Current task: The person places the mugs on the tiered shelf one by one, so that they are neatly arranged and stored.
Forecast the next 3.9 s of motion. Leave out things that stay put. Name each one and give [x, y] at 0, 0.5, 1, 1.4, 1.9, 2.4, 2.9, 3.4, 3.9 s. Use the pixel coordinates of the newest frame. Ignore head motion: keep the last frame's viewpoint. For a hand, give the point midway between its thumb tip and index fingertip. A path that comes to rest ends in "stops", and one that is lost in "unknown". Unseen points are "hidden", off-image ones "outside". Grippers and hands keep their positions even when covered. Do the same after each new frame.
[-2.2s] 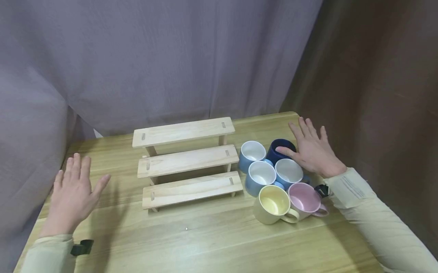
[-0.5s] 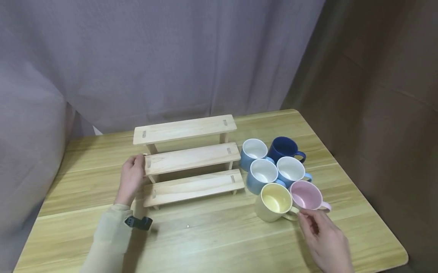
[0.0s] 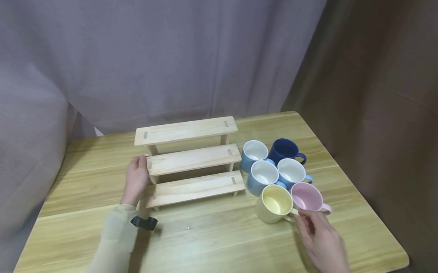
yellow mug: [274, 204] [274, 204] [273, 204] [273, 204] [273, 204] [270, 206] [268, 202] [259, 189] [235, 173]
right hand: [304, 215] [298, 216] [294, 213] [293, 214] [293, 215] [291, 215] [292, 211] [283, 196] [262, 178]

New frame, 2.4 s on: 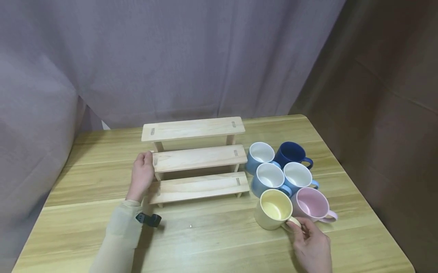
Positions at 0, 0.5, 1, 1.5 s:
yellow mug: [274, 209] [273, 205] [264, 192] [241, 174]
right hand: [295, 220] [297, 216] [289, 201] [268, 181]

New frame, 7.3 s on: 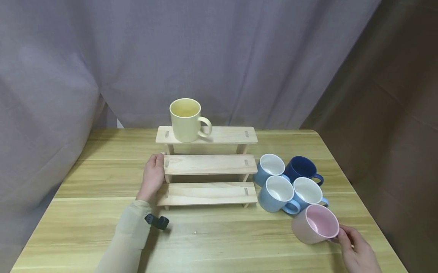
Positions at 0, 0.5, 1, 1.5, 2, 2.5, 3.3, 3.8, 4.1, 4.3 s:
pink mug: [315, 224] [315, 224] [315, 224] [314, 226] [321, 225] [329, 210] [297, 168] [272, 147] [259, 136] [250, 131]
right hand: [345, 228] [342, 233] [339, 235] [341, 238] [347, 236] [358, 223] [324, 175] [298, 149] [284, 137] [276, 132]

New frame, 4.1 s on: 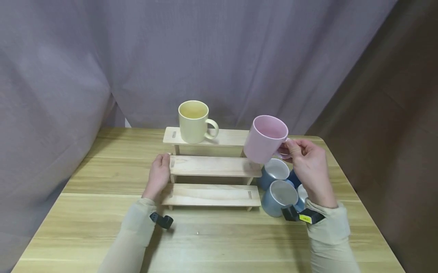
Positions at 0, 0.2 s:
pink mug: [265, 140] [256, 135]
right hand: [290, 142] [282, 137]

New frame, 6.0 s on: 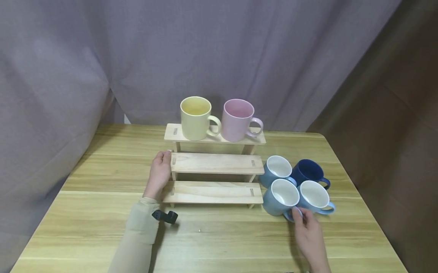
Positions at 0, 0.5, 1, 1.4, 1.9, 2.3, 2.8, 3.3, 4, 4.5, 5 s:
light blue mug with white interior: [281, 197] [281, 197] [280, 197] [280, 198] [283, 197] [281, 193] [259, 180] [220, 166] [197, 154] stops
right hand: [302, 207] [301, 208] [300, 209] [301, 209] [307, 210] [306, 205] [284, 189] [245, 172] [220, 158] stops

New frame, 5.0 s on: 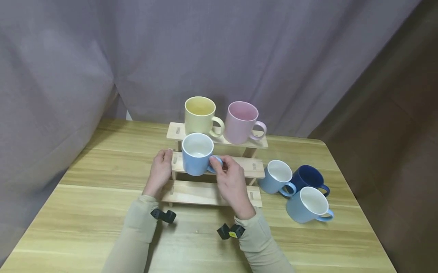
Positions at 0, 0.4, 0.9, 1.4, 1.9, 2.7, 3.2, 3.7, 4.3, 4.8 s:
right hand: [220, 159] [233, 164] [263, 171] [313, 183] [339, 199] [341, 208] [338, 208] [337, 208] [332, 210] [329, 215]

